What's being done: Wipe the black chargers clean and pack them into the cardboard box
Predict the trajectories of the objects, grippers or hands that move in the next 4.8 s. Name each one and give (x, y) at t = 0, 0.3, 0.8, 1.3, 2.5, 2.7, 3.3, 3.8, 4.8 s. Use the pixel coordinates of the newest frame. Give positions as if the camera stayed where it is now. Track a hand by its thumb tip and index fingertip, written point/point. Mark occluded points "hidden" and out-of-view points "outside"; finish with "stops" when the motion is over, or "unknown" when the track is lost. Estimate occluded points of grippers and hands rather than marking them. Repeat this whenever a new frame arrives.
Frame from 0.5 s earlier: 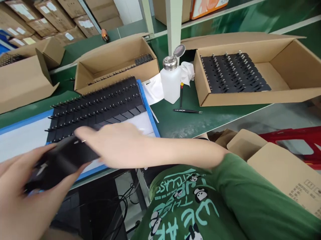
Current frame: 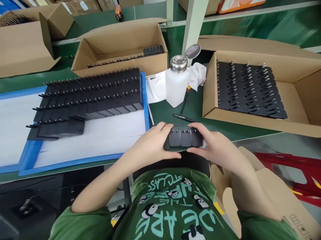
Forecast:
white wiping cloth: (185, 142) (226, 144) (229, 137) (210, 121) (198, 127) (202, 133) (198, 127) (178, 120) (166, 120)
left hand: (179, 155)/(174, 127) (171, 152)/(174, 117) (173, 146)/(170, 121) (193, 151)/(200, 145) (191, 144)/(199, 142) (191, 144)/(200, 143) (193, 145)/(200, 143) (194, 144)/(199, 141) (190, 137)/(195, 144)
right hand: (191, 147)/(190, 127) (224, 138)/(221, 125) (229, 136)/(230, 136) (213, 125)/(218, 115) (209, 142)/(207, 126) (210, 153)/(206, 135) (211, 136)/(204, 127) (190, 127)/(176, 123) (178, 133)/(161, 125)

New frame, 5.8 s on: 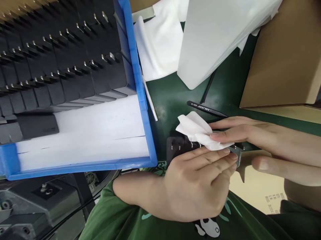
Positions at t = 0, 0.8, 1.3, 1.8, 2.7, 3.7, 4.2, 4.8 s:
white wiping cloth: (201, 131) (229, 131) (246, 131) (279, 154) (231, 152) (239, 166) (236, 160) (214, 151)
left hand: (234, 171)/(237, 163) (233, 171)/(236, 167) (230, 176)/(239, 171) (190, 169)/(178, 125) (205, 154)/(215, 130) (209, 157)/(217, 133) (209, 160)/(218, 136) (184, 154)/(197, 128)

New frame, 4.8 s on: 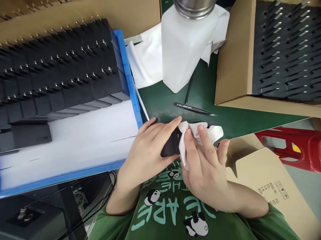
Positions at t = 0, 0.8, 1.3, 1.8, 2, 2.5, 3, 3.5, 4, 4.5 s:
white wiping cloth: (197, 138) (164, 147) (172, 170) (211, 142) (199, 148) (200, 175) (224, 126) (236, 147) (212, 143) (256, 147)
left hand: (174, 146)/(181, 121) (161, 143)/(158, 113) (161, 145)/(158, 114) (183, 151)/(183, 116) (182, 146)/(184, 116) (181, 149)/(184, 114) (189, 152)/(192, 120) (194, 148)/(193, 121) (199, 135)/(207, 120) (183, 155)/(179, 115)
right hand: (188, 153)/(183, 134) (167, 162)/(151, 145) (190, 193)/(165, 178) (213, 159)/(211, 144) (205, 167)/(188, 151) (214, 180)/(198, 173) (228, 144)/(233, 125) (268, 154)/(246, 152) (220, 159)/(204, 149) (243, 142)/(237, 128)

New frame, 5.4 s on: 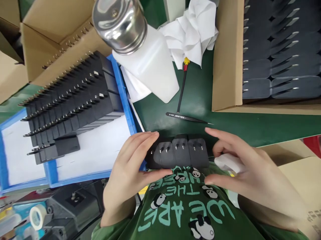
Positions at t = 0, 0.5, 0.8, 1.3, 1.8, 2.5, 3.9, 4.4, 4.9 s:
pair of black chargers: (160, 153) (160, 153) (165, 155) (165, 155) (131, 169) (132, 181) (74, 233) (93, 193) (101, 175)
pair of black chargers: (191, 151) (191, 151) (192, 152) (192, 151) (194, 155) (198, 162) hidden hidden (160, 179)
white wiping cloth: (229, 164) (218, 170) hidden hidden hidden (187, 204) (138, 149) (136, 168) hidden
left hand: (170, 169)/(160, 137) (167, 170)/(156, 141) (177, 163)/(171, 139) (180, 162)/(170, 143) (83, 164)/(141, 136) (87, 163)/(147, 145) outside/(115, 169) unknown
right hand: (206, 172)/(206, 131) (197, 171)/(200, 130) (177, 169)/(181, 132) (176, 167)/(183, 134) unknown

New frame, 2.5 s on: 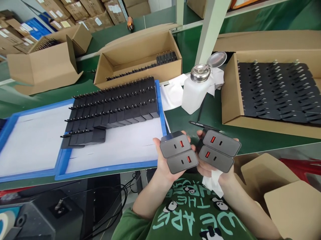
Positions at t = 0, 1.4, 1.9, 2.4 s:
pair of black chargers: (179, 153) (175, 150) (162, 149) (153, 148)
pair of black chargers: (219, 151) hidden hidden (207, 143)
white wiping cloth: (213, 181) (186, 130) (189, 138) (287, 50)
left hand: (153, 133)/(183, 135) (168, 163)/(178, 136) unknown
right hand: (231, 136)/(190, 136) (191, 133)/(181, 132) (194, 130)/(193, 128) (259, 67)/(252, 50)

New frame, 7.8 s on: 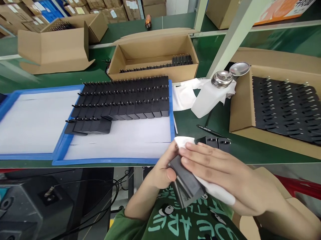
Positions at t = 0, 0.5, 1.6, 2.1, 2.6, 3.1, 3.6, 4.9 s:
pair of black chargers: (190, 181) (186, 180) (191, 170) (187, 160) (192, 163) (190, 165) (189, 163) (180, 142)
white wiping cloth: (203, 172) (216, 180) (192, 155) (213, 120) (189, 151) (201, 153) (195, 151) (183, 182)
right hand: (207, 189)/(180, 164) (218, 181)/(187, 160) (187, 146)/(164, 134) (206, 118)/(191, 116) (186, 144)/(177, 134) (191, 159)/(177, 141) (188, 155)/(178, 139) (205, 184)/(187, 174)

